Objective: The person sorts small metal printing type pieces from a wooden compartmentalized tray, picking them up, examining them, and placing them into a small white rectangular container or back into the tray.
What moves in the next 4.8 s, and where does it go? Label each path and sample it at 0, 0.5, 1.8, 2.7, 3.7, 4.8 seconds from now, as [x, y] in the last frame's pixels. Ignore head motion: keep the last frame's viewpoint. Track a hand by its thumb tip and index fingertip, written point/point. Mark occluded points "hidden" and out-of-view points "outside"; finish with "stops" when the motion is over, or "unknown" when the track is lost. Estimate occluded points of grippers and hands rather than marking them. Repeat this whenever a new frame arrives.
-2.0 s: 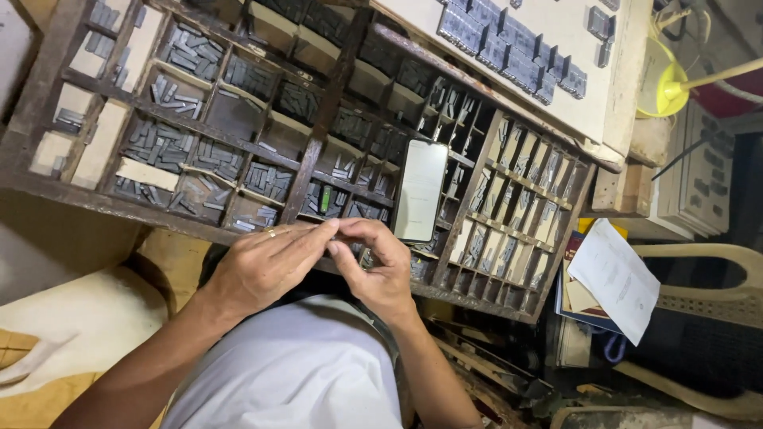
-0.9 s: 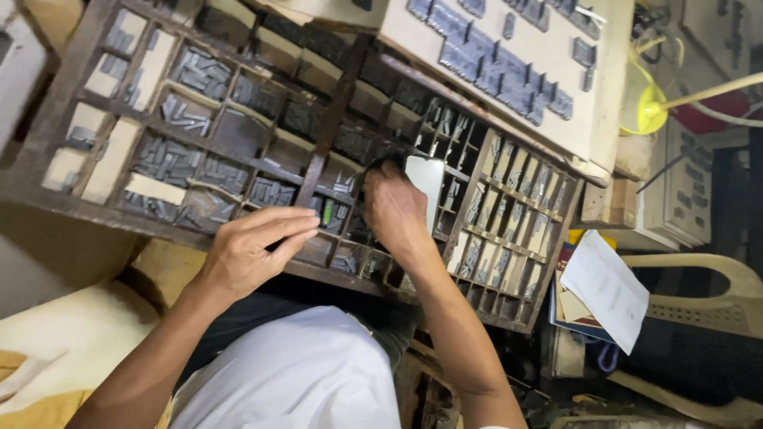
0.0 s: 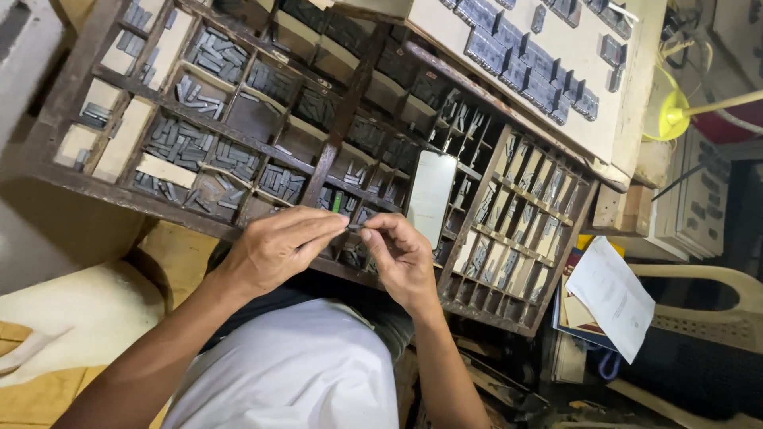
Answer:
short row of metal type: [346, 228] [355, 247] [344, 231] [301, 298] [292, 234] [274, 193]
left hand: [334, 229]/[350, 223] [349, 253]/[365, 234] [343, 230]/[352, 211] [295, 300]/[308, 297] [288, 237]/[294, 230] [274, 190]/[275, 183]
right hand: [366, 230]/[364, 222] [360, 251]/[366, 228] [365, 241]/[357, 231] [283, 225]/[287, 235] [321, 231]/[316, 218] [388, 207]/[396, 194]

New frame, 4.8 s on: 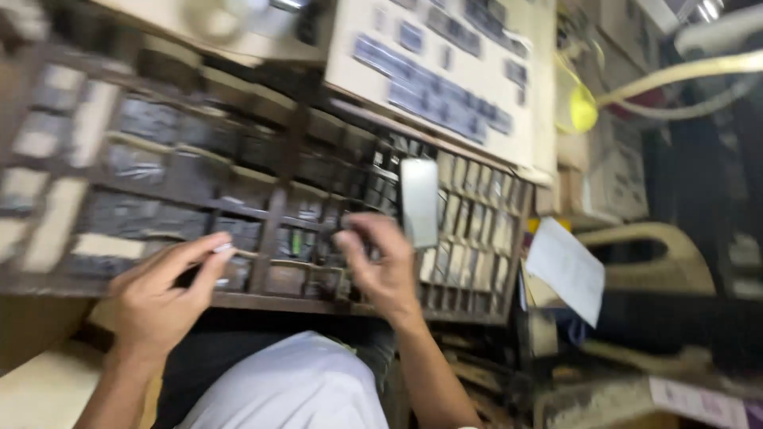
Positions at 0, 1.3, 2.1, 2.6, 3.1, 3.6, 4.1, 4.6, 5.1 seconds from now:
short row of metal type: [224, 248] [328, 264] [329, 262] [326, 267] [342, 265] [383, 277] [368, 279] [378, 289] [375, 295]
small metal type piece: hidden hidden hidden hidden [395, 261] [385, 274] hidden hidden hidden
left hand: [224, 245]/[224, 238] [324, 264]/[336, 262] [323, 264]/[337, 262] [321, 275]/[331, 260] [336, 268]/[352, 262] [367, 282]/[390, 272] [362, 282]/[376, 262] [368, 293]/[378, 283] [367, 292]/[383, 287]
right hand: [342, 237]/[347, 223] [381, 232]/[387, 231] [401, 235]/[392, 230] [395, 231]/[394, 227] [398, 260]/[396, 251] [385, 285]/[392, 262] [382, 285]/[385, 258] [384, 304]/[384, 275] [482, 302]/[478, 293]

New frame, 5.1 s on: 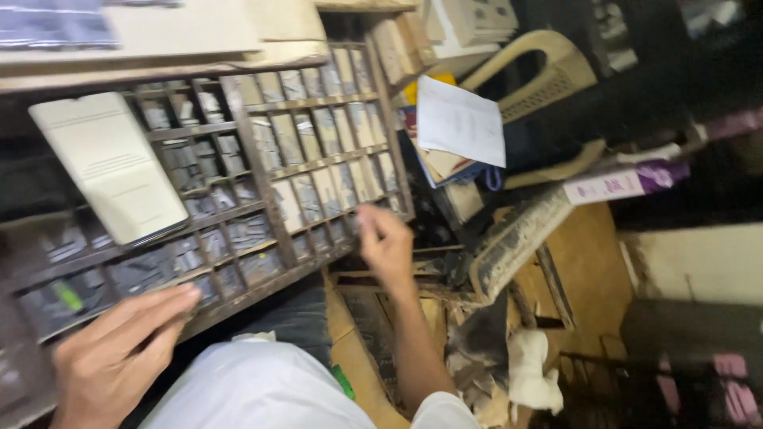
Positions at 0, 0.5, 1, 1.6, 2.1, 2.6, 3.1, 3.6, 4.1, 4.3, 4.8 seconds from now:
smartphone with lit screen: [110, 169] [110, 169] [110, 169] [110, 169] [110, 169] [110, 169] [110, 169] [110, 169] [110, 169] [110, 169] [108, 224]
short row of metal type: [191, 310] [184, 300] [197, 303] [199, 305] [193, 301] [189, 300] [193, 301] [194, 321] [128, 334] [110, 331] [101, 324]
small metal type piece: hidden hidden [337, 226] [238, 278] hidden hidden hidden hidden hidden hidden hidden
left hand: [181, 311]/[194, 296] [178, 289]/[187, 285] [185, 312]/[196, 299] [194, 307]/[204, 291] [187, 306]/[185, 282] [183, 305]/[177, 281] [187, 306]/[186, 283] [195, 325]/[199, 312] [136, 339]/[124, 327] [124, 341]/[102, 324] [120, 331]/[83, 298]
right hand: [362, 221]/[356, 212] [401, 204]/[396, 197] [343, 228]/[346, 217] [251, 273]/[250, 270] [214, 291]/[204, 296] [221, 297]/[204, 289] [219, 299]/[208, 286] [377, 220]/[376, 216] [289, 189]/[281, 175] [215, 150]/[187, 130] [167, 151]/[98, 132]

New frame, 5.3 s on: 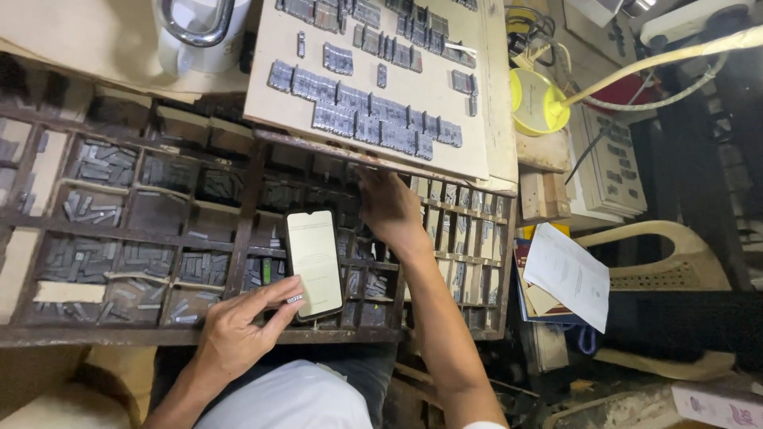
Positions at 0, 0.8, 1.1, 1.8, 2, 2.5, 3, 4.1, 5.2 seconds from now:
short row of metal type: [294, 298] [288, 298] [294, 298] [295, 299] [300, 301] [315, 298] [346, 300] [339, 298] [340, 309]
small metal type piece: hidden hidden hidden hidden [384, 192] [395, 240] [360, 289] hidden hidden
left hand: [298, 307]/[294, 278] [293, 298]/[294, 279] [294, 301]/[300, 284] [296, 299]/[302, 283] [295, 300]/[304, 290] [311, 302]/[319, 293] [343, 301]/[355, 287] [334, 299]/[342, 279] [331, 318]/[336, 276]
right hand: [367, 188]/[350, 177] [373, 178]/[368, 175] [394, 181]/[385, 171] [389, 189]/[383, 181] [390, 188]/[388, 183] [402, 244]/[406, 228] [368, 289]/[364, 287] [360, 303]/[347, 297] [348, 316]/[352, 319]

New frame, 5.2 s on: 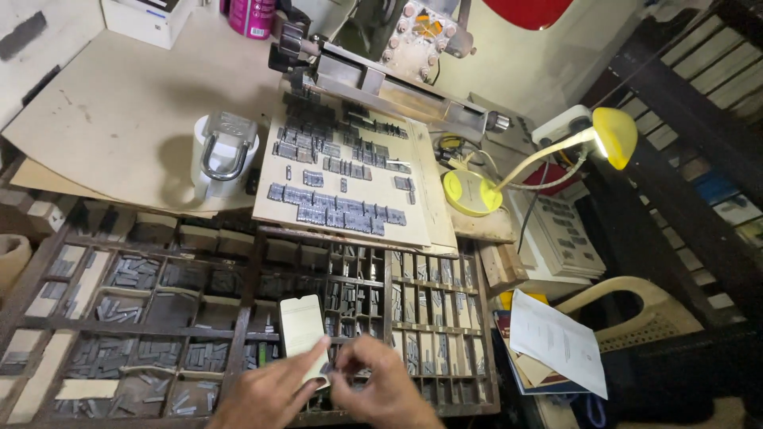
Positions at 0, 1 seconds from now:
short row of metal type: [327, 371] [365, 193]
left hand: [320, 386]/[322, 342] [242, 377]/[240, 345]
right hand: [333, 373]/[337, 374] [368, 191]/[371, 188]

